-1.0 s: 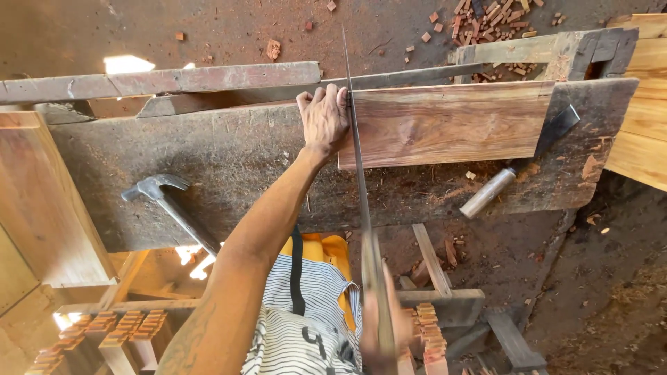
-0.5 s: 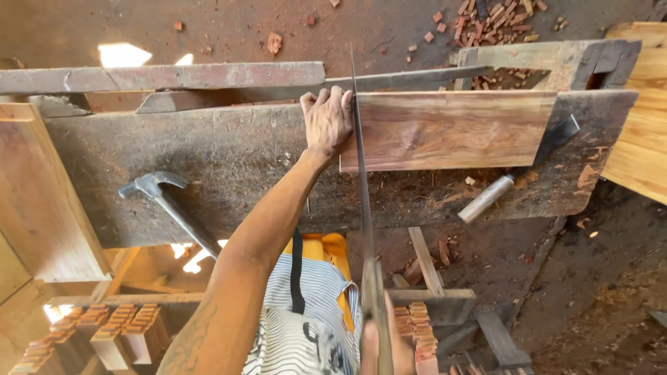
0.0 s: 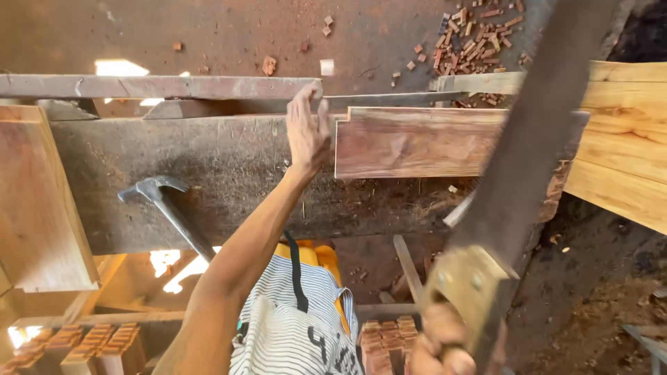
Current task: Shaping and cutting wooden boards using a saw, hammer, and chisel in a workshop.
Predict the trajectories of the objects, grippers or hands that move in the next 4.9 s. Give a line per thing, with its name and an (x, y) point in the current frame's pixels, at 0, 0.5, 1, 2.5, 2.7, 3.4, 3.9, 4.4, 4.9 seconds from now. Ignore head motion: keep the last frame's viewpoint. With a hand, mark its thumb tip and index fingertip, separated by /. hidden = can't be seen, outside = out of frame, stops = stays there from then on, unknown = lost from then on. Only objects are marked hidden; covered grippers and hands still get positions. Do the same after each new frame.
hand saw with wooden handle: (505, 198) (518, 262) (532, 294) (560, 294) (557, 282) (547, 267) (554, 280) (572, 285) (547, 230)
reddish notched wooden board: (422, 142) (412, 145) (369, 129) (320, 147) (318, 147) (329, 175) (333, 161) (333, 169) (333, 169)
left hand: (323, 102)/(316, 87) (348, 143)/(336, 129) (308, 134)/(305, 106) (361, 198)/(361, 134) (356, 203)/(362, 133) (361, 216)/(393, 195) (386, 212)/(394, 184) (417, 147)/(448, 147) (253, 200)/(214, 197)
right hand: (450, 356)/(440, 344) (497, 368)/(500, 339) outside/(514, 359) (554, 357)/(557, 334) (549, 354)/(554, 331) (540, 344)/(548, 320) (544, 355)/(549, 332) (566, 363)/(558, 337) (472, 264)/(493, 246)

